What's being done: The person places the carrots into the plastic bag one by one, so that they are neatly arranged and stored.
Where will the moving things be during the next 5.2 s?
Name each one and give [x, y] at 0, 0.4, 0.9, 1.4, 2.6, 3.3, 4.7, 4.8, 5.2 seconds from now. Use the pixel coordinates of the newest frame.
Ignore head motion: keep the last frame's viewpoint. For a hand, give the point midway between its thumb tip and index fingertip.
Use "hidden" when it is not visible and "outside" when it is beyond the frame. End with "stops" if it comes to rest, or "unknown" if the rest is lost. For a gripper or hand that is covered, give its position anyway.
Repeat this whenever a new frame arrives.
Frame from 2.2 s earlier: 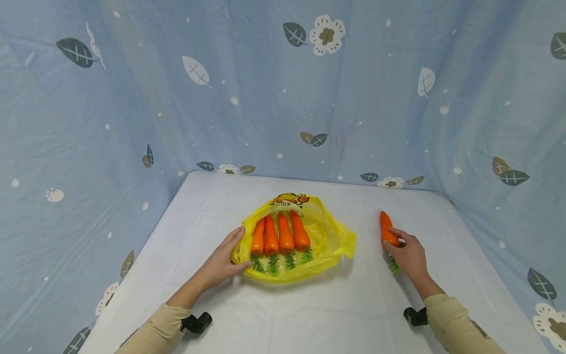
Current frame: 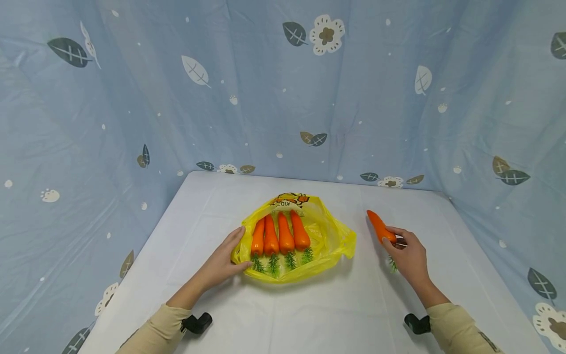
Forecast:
orange carrot with green leaves: [383, 231] [380, 230] [377, 229] [373, 228] [362, 224] [351, 225] [319, 225] [317, 225] [311, 222]
right hand: [386, 236] [384, 235] [382, 235] [378, 234] [369, 232] [358, 232] [321, 231] [319, 231] [314, 227]

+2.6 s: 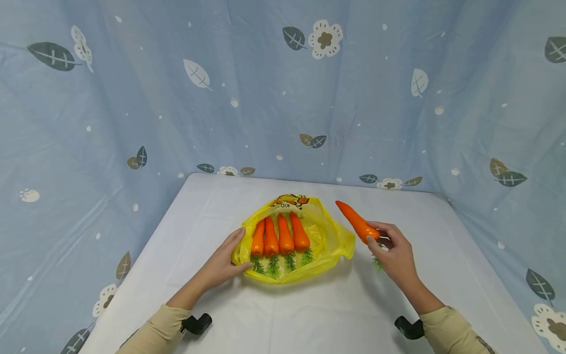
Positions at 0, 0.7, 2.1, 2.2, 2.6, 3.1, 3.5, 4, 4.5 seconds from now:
orange carrot with green leaves: [361, 225] [350, 226] [318, 226] [316, 226] [310, 223] [306, 220] [302, 218] [301, 217] [308, 224]
right hand: [368, 233] [357, 233] [321, 232] [318, 232] [313, 228] [305, 223] [302, 221] [299, 222] [306, 228]

